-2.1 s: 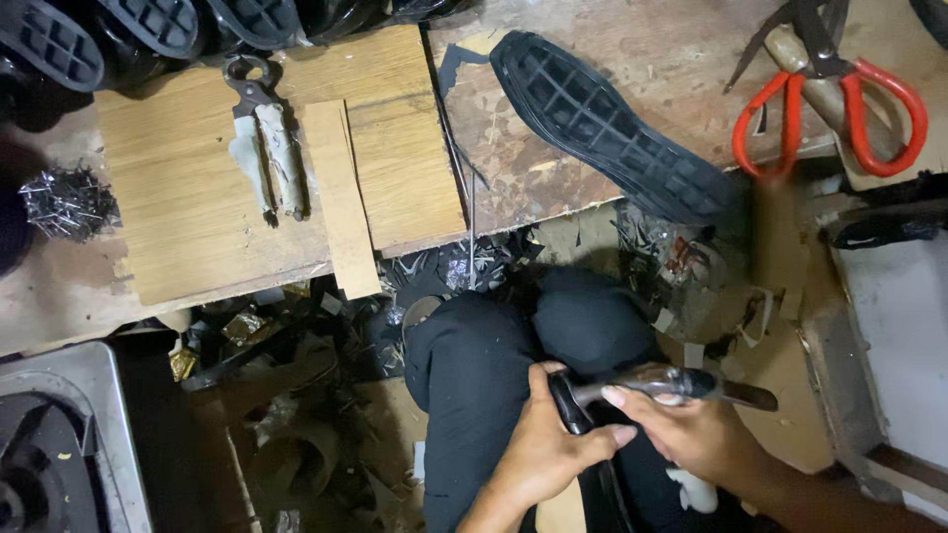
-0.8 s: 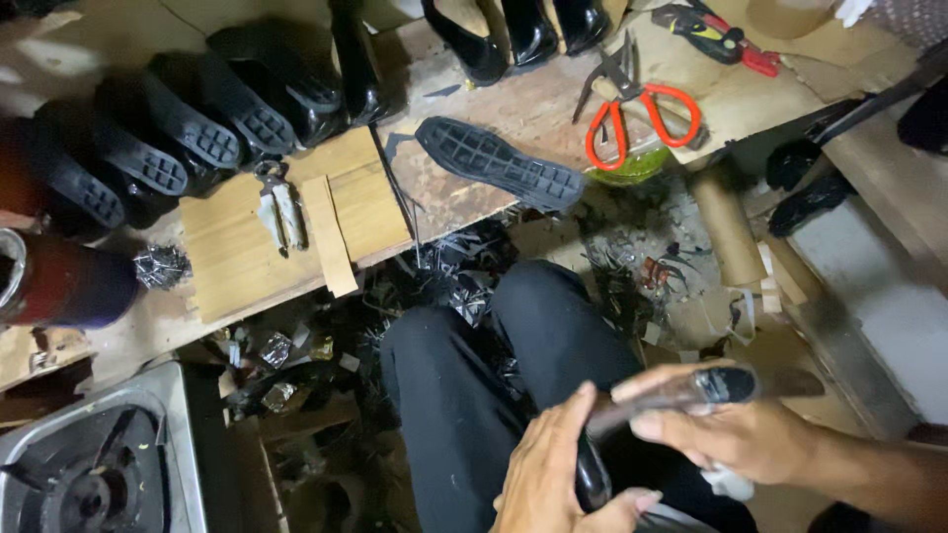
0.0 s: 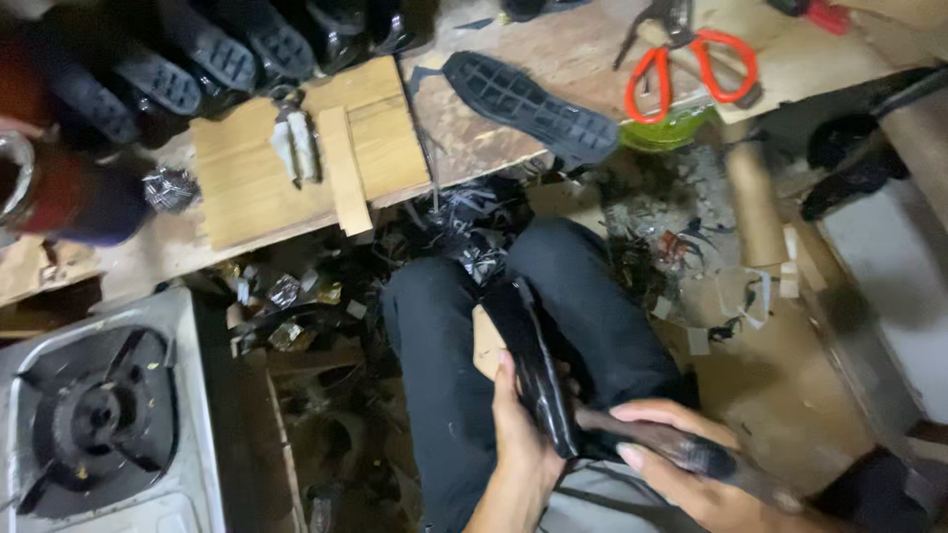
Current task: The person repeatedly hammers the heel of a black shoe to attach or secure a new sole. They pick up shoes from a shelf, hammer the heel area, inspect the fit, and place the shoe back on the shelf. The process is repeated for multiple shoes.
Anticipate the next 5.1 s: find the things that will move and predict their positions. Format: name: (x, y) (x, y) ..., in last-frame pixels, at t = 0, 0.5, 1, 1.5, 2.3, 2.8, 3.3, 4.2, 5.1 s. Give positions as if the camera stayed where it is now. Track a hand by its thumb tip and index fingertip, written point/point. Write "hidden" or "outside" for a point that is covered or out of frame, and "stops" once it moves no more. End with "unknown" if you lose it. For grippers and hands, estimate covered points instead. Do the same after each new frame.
hammer with white wrapped handle: (696, 462) (662, 433) (653, 395) (640, 384) (656, 384) (658, 379) (662, 367) (674, 372) (704, 418)
glossy black shoe on wooden last: (524, 363) (531, 373) (534, 380) (539, 385) (558, 399) (558, 399) (549, 391) (528, 392) (552, 471)
left hand: (497, 353)/(559, 365) (508, 376)/(552, 379) (515, 391)/(563, 402) (522, 402)/(577, 406) (507, 338)/(511, 315) (534, 324)/(537, 329) (533, 321)/(533, 339) (509, 335)/(509, 340) (542, 444)/(529, 445)
right hand: (629, 465)/(616, 419) (604, 437)/(600, 416) (606, 389)/(602, 394) (601, 361)/(603, 381) (616, 360)/(602, 367) (608, 364)/(594, 367) (619, 345)/(635, 376) (612, 374)/(592, 347) (636, 441)/(605, 420)

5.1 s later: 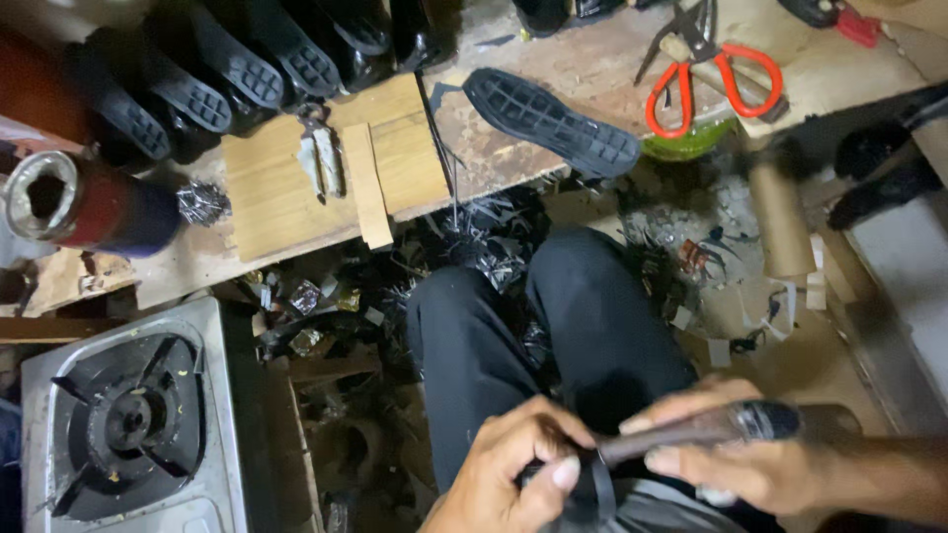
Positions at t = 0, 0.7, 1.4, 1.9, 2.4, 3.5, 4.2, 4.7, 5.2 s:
hammer with white wrapped handle: (733, 437) (669, 370) (682, 345) (650, 404) (619, 408) (703, 432) (694, 416) (652, 440) (610, 398)
glossy black shoe on wooden last: (578, 489) (548, 408) (558, 388) (572, 416) (519, 384) (549, 372) (550, 362) (551, 351) (524, 315)
left hand: (567, 461)/(553, 461) (537, 323)/(531, 346) (558, 323)/(540, 345) (550, 359)/(548, 383) (492, 394)/(536, 391) (528, 376)/(553, 371) (530, 374)/(554, 367) (515, 384)/(505, 327) (466, 343)/(462, 318)
right hand: (663, 459)/(630, 436) (623, 350)/(613, 368) (631, 351)/(622, 355) (600, 437)/(583, 329) (577, 462)/(544, 432) (648, 447)/(629, 432) (644, 427)/(638, 425) (653, 481)/(647, 429) (619, 432)/(609, 381)

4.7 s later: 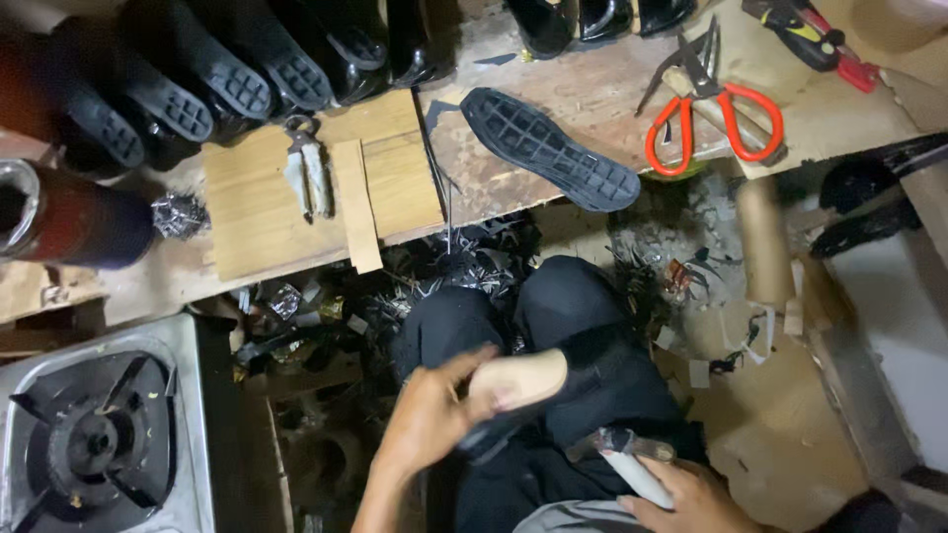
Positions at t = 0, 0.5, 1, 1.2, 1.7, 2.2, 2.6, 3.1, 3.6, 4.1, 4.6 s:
hammer with white wrapped handle: (634, 468) (597, 429) (581, 378) (663, 386) (583, 346) (619, 361) (660, 360) (691, 164) (642, 111) (659, 135) (659, 135)
glossy black shoe on wooden last: (541, 382) (515, 344) (528, 338) (527, 338) (533, 342) (539, 339) (537, 334) (517, 362) (511, 374) (548, 374) (554, 403)
left hand: (503, 416)/(494, 354) (455, 371)/(452, 344) (456, 339)/(461, 327) (455, 340)/(460, 330) (517, 382)/(500, 301) (523, 379)/(507, 296) (523, 382)/(504, 296) (527, 394)/(505, 334) (448, 371)/(493, 353) (500, 388)/(518, 348) (483, 351)/(497, 308)
right hand: (633, 507)/(629, 453) (604, 463)/(595, 410) (566, 400)/(566, 368) (610, 420)/(609, 386) (590, 389)/(599, 354) (622, 389)/(636, 372) (657, 393)/(661, 377) (686, 205)/(708, 157) (656, 148)/(666, 104) (574, 415)/(582, 334) (572, 419)/(554, 349)

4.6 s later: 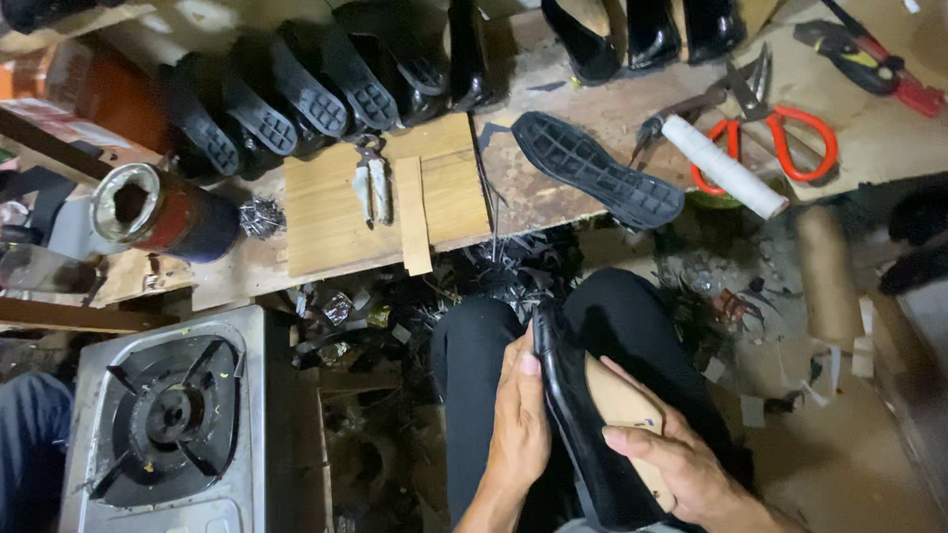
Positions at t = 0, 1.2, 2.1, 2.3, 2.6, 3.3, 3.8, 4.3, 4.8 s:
glossy black shoe on wooden last: (595, 417) (596, 407) (566, 437) (570, 443) (564, 438) (591, 460) (534, 425) (527, 423) (518, 373)
left hand: (527, 358)/(542, 320) (539, 356)/(540, 356) (538, 453)/(549, 370) (541, 461)/(567, 380) (553, 480)/(552, 376) (589, 500)/(558, 411) (519, 434)/(506, 370) (471, 390)/(529, 370) (481, 357)/(516, 329)
right hand: (614, 435)/(597, 366) (618, 416)/(588, 354) (623, 423)/(625, 414) (624, 423)/(620, 414) (645, 400)/(626, 375) (632, 442)/(624, 437) (613, 449)/(590, 421) (601, 429)/(587, 410) (594, 418)/(579, 358)

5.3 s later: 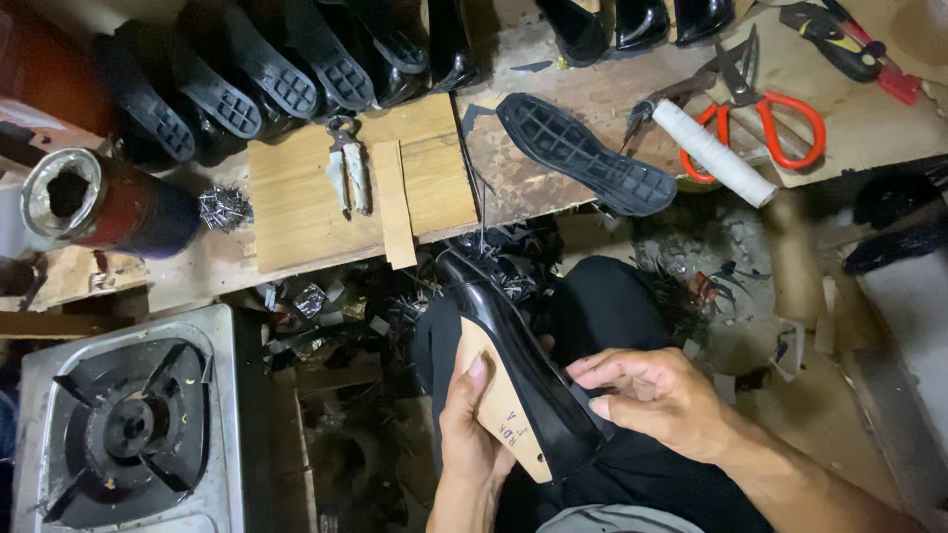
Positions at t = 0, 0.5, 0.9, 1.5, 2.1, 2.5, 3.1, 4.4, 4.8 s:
glossy black shoe on wooden last: (518, 370) (515, 353) (538, 214) (517, 19) (506, 9) stops
glossy black shoe on wooden last: (452, 41) (452, 41) (452, 41) (452, 41) (452, 41) (452, 41) (452, 41) (452, 41) (456, 67)
black rubber sole: (378, 30) (378, 30) (378, 30) (378, 30) (378, 30) outside (340, 26) (474, 163) (474, 163)
black rubber sole: (329, 56) (329, 56) (329, 56) (329, 56) (329, 56) (329, 56) (326, 48) (459, 174) (459, 174)
tan cardboard strip: (394, 203) (394, 203) (394, 203) (389, 213) (391, 214) (392, 205) (392, 202) (259, 231) (259, 231)
left hand: (478, 361)/(502, 316) (477, 362)/(465, 314) (501, 284)/(476, 223) (450, 154)/(446, 146) (451, 146)/(446, 184) (455, 144)/(448, 177) (469, 148)/(456, 170) (361, 283)/(333, 245) (400, 302)/(378, 260)
right hand: (605, 408)/(581, 388) (548, 462)/(536, 351) (560, 281)/(567, 192) (493, 13)/outside (428, 12)/outside (361, 10)/outside (394, 101)/(370, 61) (461, 35)/(477, 10) (510, 118)/(509, 79)

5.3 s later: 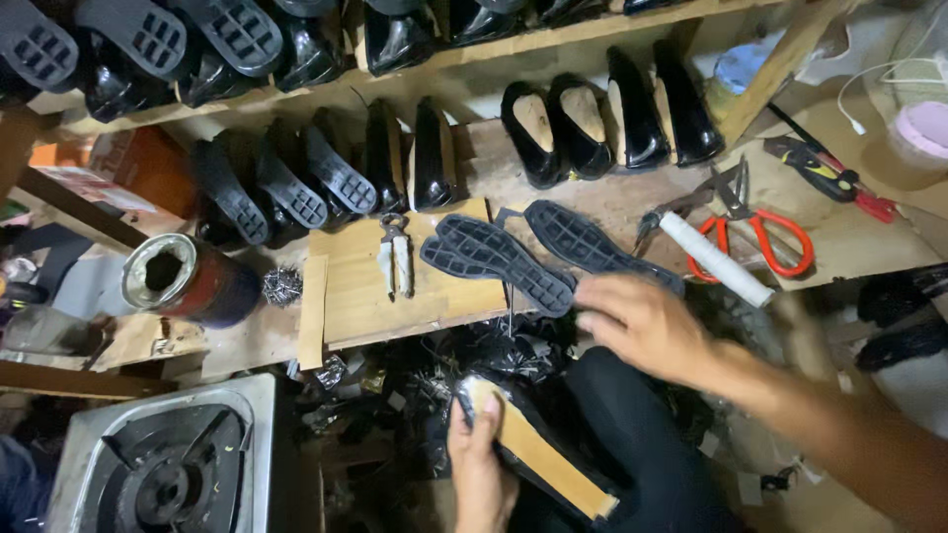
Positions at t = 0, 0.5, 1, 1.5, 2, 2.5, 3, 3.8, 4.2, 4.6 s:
glossy black shoe on wooden last: (536, 449) (565, 466) (578, 482) (586, 498) (594, 525) outside outside outside outside outside
black rubber sole: (507, 261) (507, 261) (497, 259) (669, 448) outside outside outside outside outside outside
left hand: (492, 400)/(487, 385) (527, 422)/(519, 400) (535, 434)/(525, 414) (488, 448)/(513, 413) (512, 467)/(546, 429) (526, 489)/(553, 444) (535, 510)/(557, 456) outside/(539, 505) outside/(530, 526) outside
right hand: (583, 332)/(578, 307) (581, 276)/(586, 244) (525, 271)/(511, 242) (656, 448)/(632, 422) outside outside outside outside outside outside

